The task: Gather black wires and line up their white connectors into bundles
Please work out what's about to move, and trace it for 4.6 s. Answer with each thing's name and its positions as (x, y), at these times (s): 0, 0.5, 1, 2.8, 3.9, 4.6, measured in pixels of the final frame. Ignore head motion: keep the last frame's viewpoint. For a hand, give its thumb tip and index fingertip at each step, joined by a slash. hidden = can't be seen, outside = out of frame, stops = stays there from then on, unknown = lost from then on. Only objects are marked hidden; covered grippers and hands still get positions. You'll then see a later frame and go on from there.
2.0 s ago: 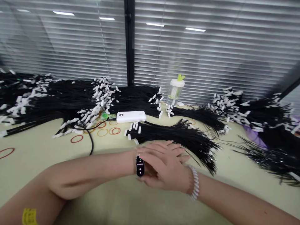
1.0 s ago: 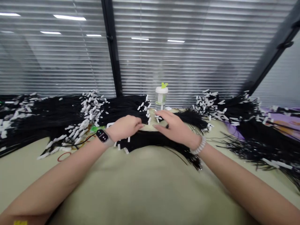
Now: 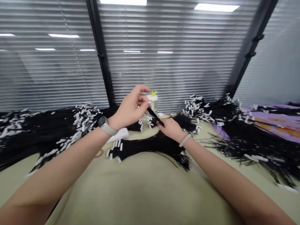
bundle of black wires with white connectors: (155, 116) (155, 103) (144, 118) (175, 164) (162, 184) (163, 181)
left hand: (150, 104)/(151, 94) (126, 95)/(123, 87) (119, 117)/(120, 116) (126, 152)/(129, 151) (135, 162)/(138, 161) (137, 165)/(138, 169)
right hand: (157, 125)/(157, 123) (170, 113)/(171, 110) (163, 123)/(164, 122) (201, 180)/(191, 167) (142, 165)/(148, 171) (161, 171)/(159, 176)

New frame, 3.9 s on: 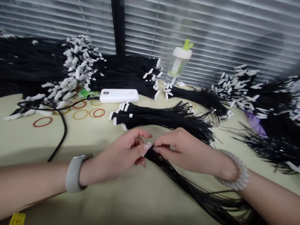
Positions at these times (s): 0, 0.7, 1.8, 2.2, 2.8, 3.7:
bundle of black wires with white connectors: (190, 186) (197, 188) (185, 191) (185, 191) (188, 195) (198, 190)
left hand: (150, 142)/(151, 140) (152, 147)/(151, 151) (152, 145)/(151, 152) (150, 149)/(149, 156) (151, 150)/(150, 156) (150, 144)/(148, 153)
right hand: (159, 149)/(165, 157) (195, 172)/(188, 175) (155, 159)/(157, 167) (157, 165)/(163, 169) (154, 164)/(164, 169) (174, 159)/(176, 161)

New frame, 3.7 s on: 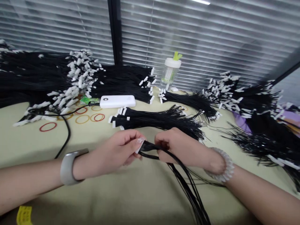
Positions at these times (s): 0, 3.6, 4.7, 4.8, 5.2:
bundle of black wires with white connectors: (183, 175) (173, 159) (170, 157) (170, 157) (175, 167)
left hand: (144, 140)/(142, 148) (128, 92)/(140, 94) (141, 127)/(135, 142) stops

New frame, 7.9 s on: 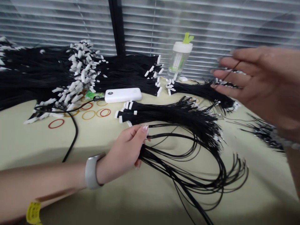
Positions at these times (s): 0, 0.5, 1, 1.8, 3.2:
bundle of black wires with white connectors: (187, 172) (183, 176) (182, 180) (182, 176) (182, 182)
left hand: (147, 126)/(146, 140) (145, 127)/(147, 140) (150, 132)/(147, 147) (147, 126)/(146, 142) (155, 136)/(149, 151)
right hand: (254, 65)/(231, 57) (174, 132)/(174, 135) (165, 140)/(162, 142) (172, 132)/(171, 135) (170, 144)/(166, 143)

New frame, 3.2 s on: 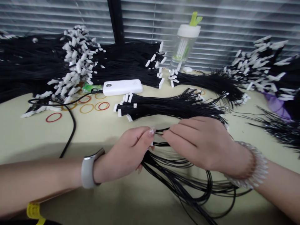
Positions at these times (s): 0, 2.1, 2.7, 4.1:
bundle of black wires with white connectors: (185, 181) (187, 170) (186, 170) (186, 178)
left hand: (156, 131)/(149, 147) (149, 123)/(148, 140) (149, 122)/(147, 140) (155, 130)/(149, 147)
right hand: (172, 140)/(168, 139) (234, 73)/(247, 31) (178, 132)/(179, 137) (170, 135)/(172, 139)

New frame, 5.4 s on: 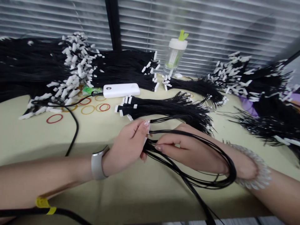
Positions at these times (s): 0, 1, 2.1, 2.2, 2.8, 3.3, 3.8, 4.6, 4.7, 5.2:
bundle of black wires with white connectors: (187, 172) (186, 163) (181, 170) (181, 171) (181, 176) (184, 183) (189, 191) (187, 185) (187, 187) (188, 187)
left hand: (150, 121)/(148, 136) (155, 127)/(150, 143) (155, 130)/(152, 149) (155, 131)/(152, 149) (158, 136)/(154, 154) (160, 138)/(156, 154) (163, 136)/(157, 153) (164, 136)/(158, 151) stops
right hand: (166, 145)/(172, 157) (245, 98)/(247, 74) (184, 140)/(178, 140) (187, 141)/(178, 142) (180, 144)/(172, 142) (177, 145)/(177, 148) (176, 148)/(172, 147) (174, 145)/(170, 145) (174, 146)/(172, 146) (172, 143)/(169, 144)

